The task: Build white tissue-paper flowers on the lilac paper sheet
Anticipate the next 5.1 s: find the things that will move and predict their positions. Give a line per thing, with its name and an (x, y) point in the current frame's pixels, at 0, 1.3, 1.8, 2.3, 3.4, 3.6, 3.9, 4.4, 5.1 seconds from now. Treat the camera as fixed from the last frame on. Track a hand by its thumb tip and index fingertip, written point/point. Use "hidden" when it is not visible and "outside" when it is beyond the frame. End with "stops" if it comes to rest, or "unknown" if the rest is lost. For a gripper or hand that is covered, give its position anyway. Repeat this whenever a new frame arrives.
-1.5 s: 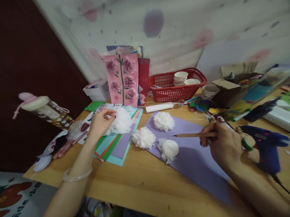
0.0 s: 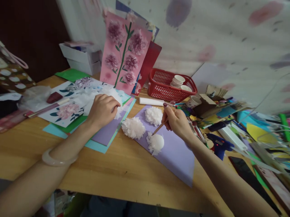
wooden pencil: (161, 125) (174, 118) (197, 118) (197, 115) (158, 133) (156, 134) (147, 134) (150, 127) (179, 122)
left hand: (116, 106)/(120, 108) (99, 95)/(104, 90) (111, 93)/(110, 94) (130, 102)/(127, 101) (141, 138)/(146, 136) (137, 149)/(143, 146) (134, 155)/(141, 147) (131, 157)/(141, 147) (122, 127)/(129, 127)
right hand: (162, 103)/(163, 123) (185, 92)/(178, 115) (215, 97)/(202, 116) (233, 82)/(199, 114) (154, 117)/(158, 133) (150, 116)/(157, 132) (136, 118)/(149, 130) (138, 110)/(154, 127) (200, 99)/(184, 123)

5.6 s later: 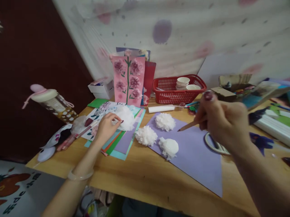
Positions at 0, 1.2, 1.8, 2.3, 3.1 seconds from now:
wooden pencil: (192, 124) (169, 135) (170, 133) (170, 135) (188, 128)
right hand: (200, 99)/(194, 122) (174, 114)/(173, 134) (176, 111)/(176, 132) (176, 112)/(175, 133) (202, 112)/(192, 127)

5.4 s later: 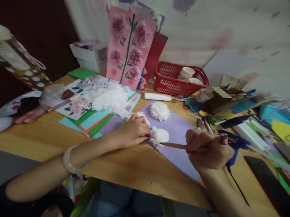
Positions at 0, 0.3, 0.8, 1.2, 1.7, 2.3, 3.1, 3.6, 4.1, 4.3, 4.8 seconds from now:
wooden pencil: (181, 146) (165, 141) (155, 140) (147, 143) (145, 140) (145, 153) (146, 140) (185, 132) (192, 127) stops
small white tissue piece: hidden hidden hidden hidden hidden hidden hidden hidden (123, 115) (123, 110) (127, 110)
left hand: (148, 137)/(151, 139) (152, 132)/(153, 134) (145, 133)/(142, 139) (144, 139)/(141, 145) (146, 139)/(143, 145) (143, 142)/(140, 145) (145, 142)/(140, 145) (141, 120)/(142, 122) (123, 110)/(123, 110) (124, 104)/(123, 105) (133, 103)/(130, 93)
right hand: (217, 135)/(190, 153) (183, 137)/(171, 149) (163, 139)/(163, 150) (134, 157)/(147, 163) (132, 153)/(144, 157) (135, 178)/(148, 175) (136, 152)/(148, 157) (211, 142)/(188, 143) (205, 127)/(191, 131) (205, 127)/(191, 132) (207, 130)/(190, 133)

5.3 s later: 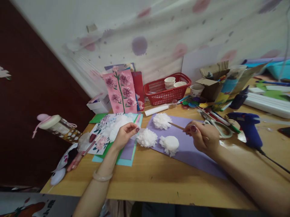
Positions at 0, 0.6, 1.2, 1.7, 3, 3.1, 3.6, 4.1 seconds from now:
wooden pencil: (182, 128) (183, 136) (182, 136) (174, 141) (170, 134) (172, 122) (181, 121) (180, 127)
small white tissue piece: (137, 133) (159, 139) (167, 140) (162, 142) hidden hidden hidden hidden
left hand: (140, 129)/(137, 129) (154, 138)/(155, 136) (160, 142)/(165, 143) (156, 148)/(158, 149) (157, 152)/(156, 155) (153, 145)/(156, 143) (132, 136)/(134, 135) (133, 134)/(134, 134)
right hand: (191, 125)/(184, 134) (200, 119)/(189, 137) (195, 118)/(188, 138) (181, 125)/(180, 143) (178, 124)/(177, 137) (184, 126)/(181, 131) (188, 127)/(182, 127) (189, 130)/(181, 133)

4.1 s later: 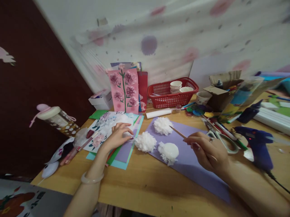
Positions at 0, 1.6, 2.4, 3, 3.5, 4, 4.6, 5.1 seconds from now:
wooden pencil: (184, 136) (183, 161) (166, 162) (168, 159) (192, 131) (187, 133) (191, 135) (193, 137)
small white tissue piece: hidden hidden hidden hidden hidden hidden (135, 121) (144, 129)
left hand: (131, 136)/(132, 136) (166, 155)/(164, 156) (155, 163)/(152, 163) (152, 163)/(153, 162) (139, 144)/(142, 145) (128, 125)/(129, 116) (136, 119)/(134, 112) (137, 122)/(135, 119)
right hand: (193, 142)/(184, 143) (197, 150)/(188, 166) (170, 161)/(172, 169) (178, 151)/(177, 164) (196, 127)/(198, 131) (194, 131)/(193, 135) (201, 132)/(194, 137) (199, 131)/(191, 137)

